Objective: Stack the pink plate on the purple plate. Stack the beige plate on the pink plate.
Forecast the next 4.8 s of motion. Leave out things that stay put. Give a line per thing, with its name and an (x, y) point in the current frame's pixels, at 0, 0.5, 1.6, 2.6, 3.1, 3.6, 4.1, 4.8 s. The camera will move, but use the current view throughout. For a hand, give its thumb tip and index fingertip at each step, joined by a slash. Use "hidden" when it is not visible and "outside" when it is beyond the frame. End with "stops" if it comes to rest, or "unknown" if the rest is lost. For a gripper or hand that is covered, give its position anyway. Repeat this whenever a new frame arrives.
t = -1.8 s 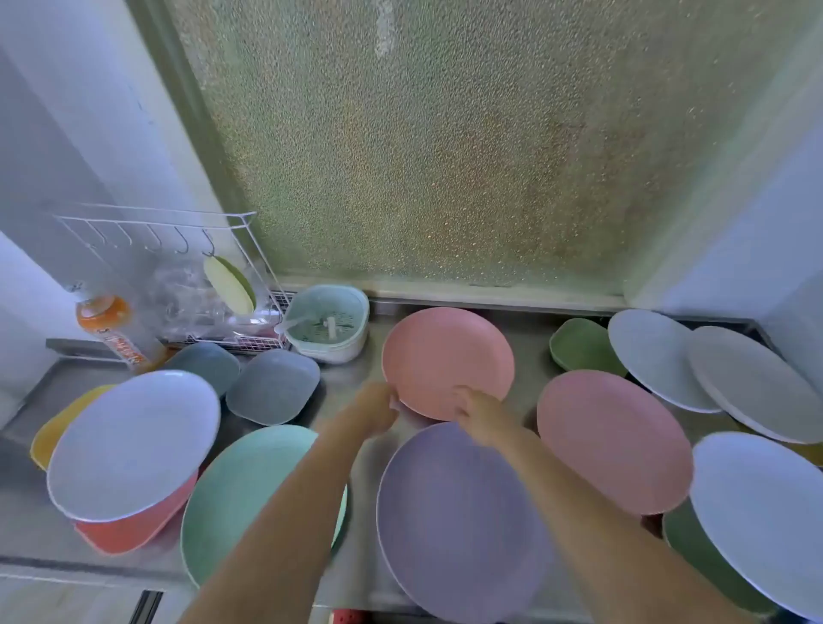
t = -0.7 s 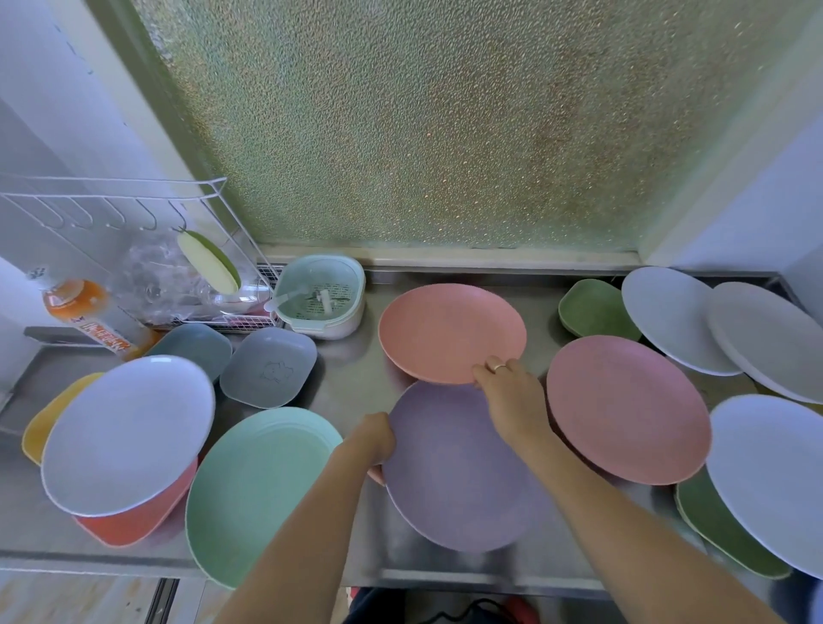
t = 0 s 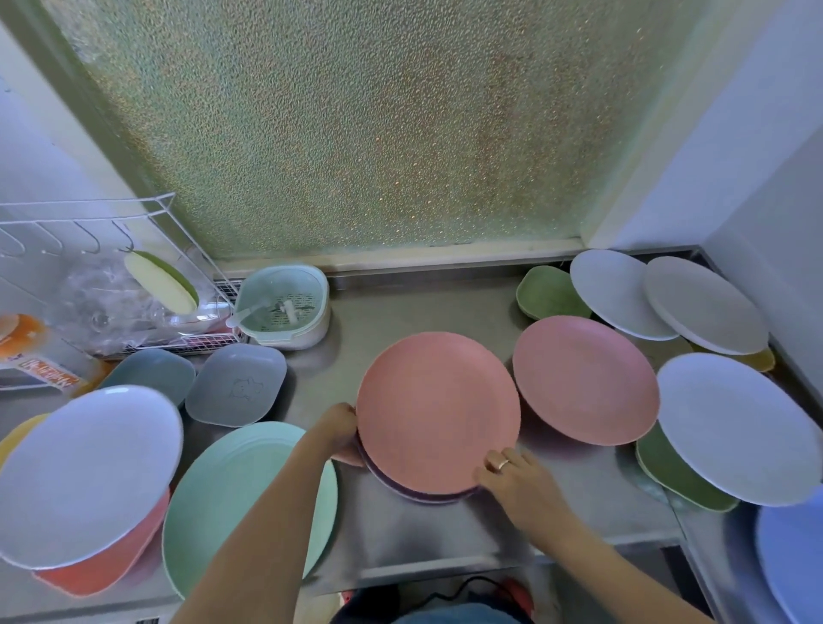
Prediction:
large salmon-pink round plate: (437, 413) (432, 419) (467, 430) stops
dusty pink round plate: (586, 380) (586, 380) (560, 377) (473, 425) (473, 426) stops
beige round plate: (705, 305) (705, 305) (705, 305) (705, 305) (705, 305) (705, 305) (709, 301) (481, 383)
left hand: (363, 421)/(365, 419) (354, 409)/(360, 391) (356, 415)/(359, 427) (411, 413)/(392, 435) (448, 372)/(429, 384) (565, 336)/(569, 329) (588, 328)/(587, 326) (412, 386)/(409, 369)
right hand: (499, 489)/(486, 489) (482, 513)/(487, 505) (574, 459)/(556, 439) (478, 521)/(465, 508) (538, 456)/(534, 455) (707, 352)/(711, 322) (716, 337)/(704, 332) (531, 448)/(516, 444)

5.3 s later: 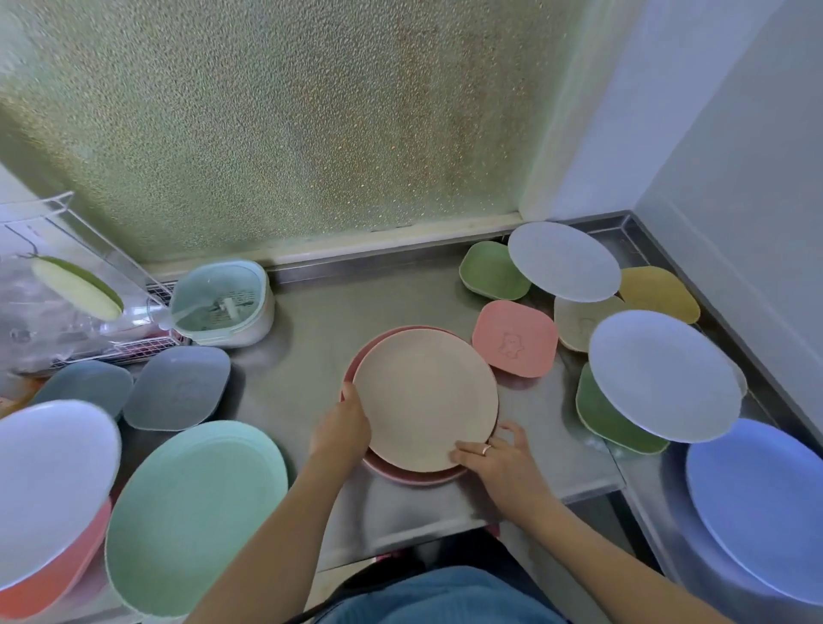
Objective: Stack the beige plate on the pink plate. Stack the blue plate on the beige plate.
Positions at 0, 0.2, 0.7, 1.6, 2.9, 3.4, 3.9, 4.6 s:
blue round plate: (765, 507) (765, 507) (765, 507) (757, 506) (554, 410) (426, 402) (423, 400) (365, 415)
left hand: (351, 412)/(339, 381) (350, 410)/(341, 376) (413, 385)/(416, 360) (686, 476)/(671, 495) (474, 382)/(470, 384) (347, 398)/(343, 387) (349, 399)/(344, 374) (288, 441)/(273, 419)
right hand: (478, 487)/(459, 470) (476, 486)/(458, 468) (498, 474)/(481, 450) outside (643, 417)/(638, 393) (494, 376)/(489, 370) (476, 376)/(469, 380) (419, 380)/(416, 345)

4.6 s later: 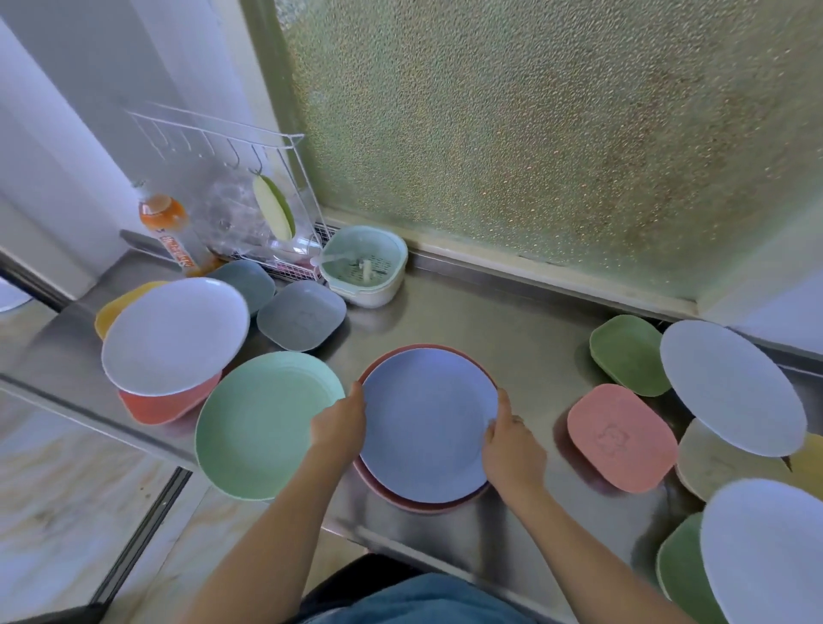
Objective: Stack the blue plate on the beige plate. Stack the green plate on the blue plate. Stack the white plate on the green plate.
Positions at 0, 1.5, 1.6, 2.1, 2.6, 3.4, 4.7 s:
mint green round plate: (271, 425) (266, 419) (267, 413) (392, 412) (422, 419) (424, 425) (424, 429)
white round plate: (175, 336) (175, 336) (175, 336) (175, 336) (175, 336) (175, 336) (195, 342)
left hand: (354, 408)/(352, 382) (201, 397)/(207, 404) (205, 390)/(209, 397) (331, 366)/(329, 370) (359, 377)/(370, 355) (332, 374)/(323, 385) (211, 382)/(203, 366)
right hand: (493, 421)/(507, 386) (346, 372)/(334, 357) (347, 362)/(335, 349) (476, 377)/(465, 358) (501, 388)/(490, 368) (474, 402)/(467, 375) (241, 342)/(236, 335)

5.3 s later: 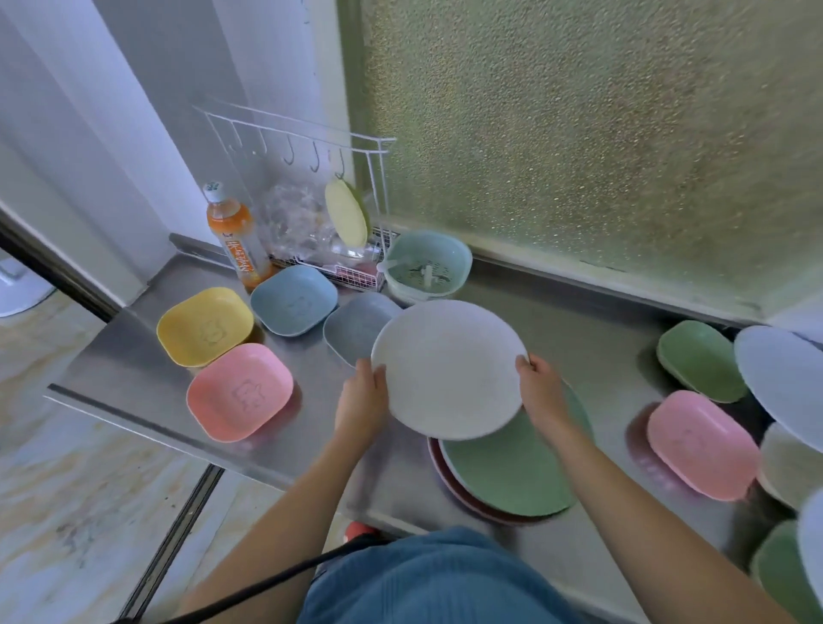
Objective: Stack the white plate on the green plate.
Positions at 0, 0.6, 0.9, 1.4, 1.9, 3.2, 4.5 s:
white round plate: (450, 368) (518, 417) (516, 424) (515, 432) (533, 435) (589, 460) (589, 460)
white round plate: (813, 540) (813, 540) (813, 540) (813, 540) (813, 540) outside (599, 450)
left hand: (378, 366)/(376, 380) (453, 405)/(438, 374) (450, 410)/(435, 379) (448, 416)/(437, 386) (476, 415)/(462, 387) (529, 432)/(511, 411) (519, 415)/(511, 415)
right hand: (520, 362)/(517, 378) (593, 419)/(597, 408) (592, 426)/(594, 415) (591, 436)/(591, 415) (611, 446)/(607, 425) outside (581, 535)/(564, 490)

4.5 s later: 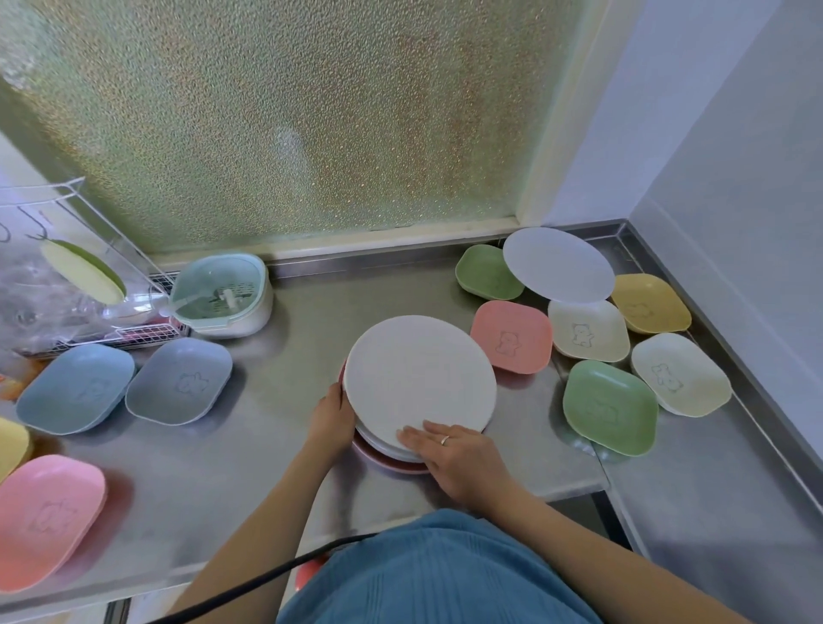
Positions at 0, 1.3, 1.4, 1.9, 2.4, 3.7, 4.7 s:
white round plate: (558, 265) (562, 262) (562, 264) (559, 264) (439, 288) (418, 389) (365, 394)
left hand: (350, 388)/(350, 391) (350, 355)/(345, 347) (354, 351)/(356, 346) (357, 348)/(364, 341) (342, 302)/(355, 313) (348, 378)/(343, 355) (284, 394)/(284, 371)
right hand: (423, 461)/(398, 431) (536, 294)/(542, 269) (538, 297)/(546, 273) (560, 304)/(539, 274) (472, 337)/(443, 318) (471, 368)/(470, 343) (426, 368)/(425, 344)

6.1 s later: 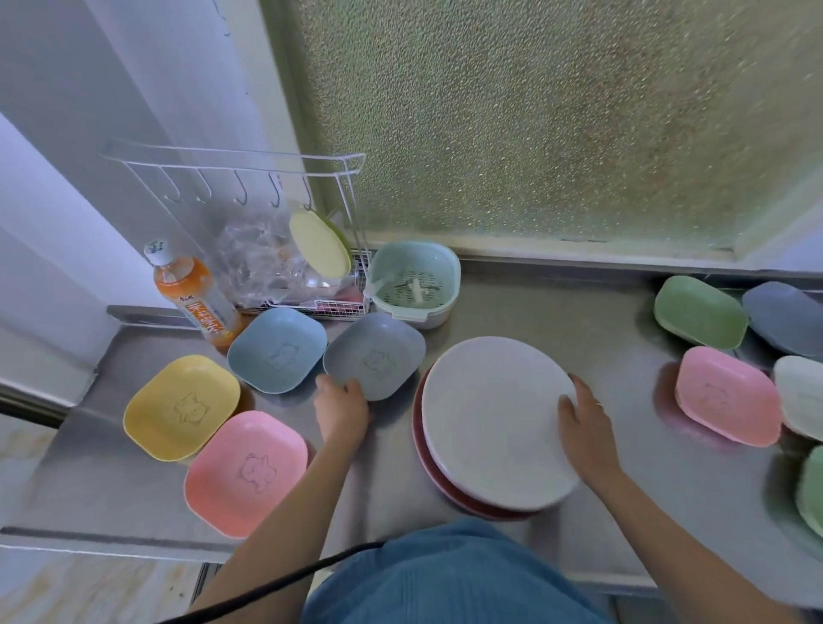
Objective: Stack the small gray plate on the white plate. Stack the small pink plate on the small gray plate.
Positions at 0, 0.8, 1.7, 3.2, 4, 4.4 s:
small gray square plate: (374, 356) (436, 372) (515, 420) stops
small pink square plate: (246, 472) (246, 472) (246, 472) (304, 450) (511, 401) (505, 406)
left hand: (347, 385)/(342, 385) (384, 389)/(388, 386) (458, 400)/(440, 364) (260, 482)/(246, 456) (463, 393)/(455, 354) (453, 402)/(450, 364)
right hand: (566, 399)/(572, 375) (573, 403)/(573, 378) (561, 399)/(550, 366) (343, 442)/(326, 411) (572, 424)/(569, 363) (562, 430)/(570, 375)

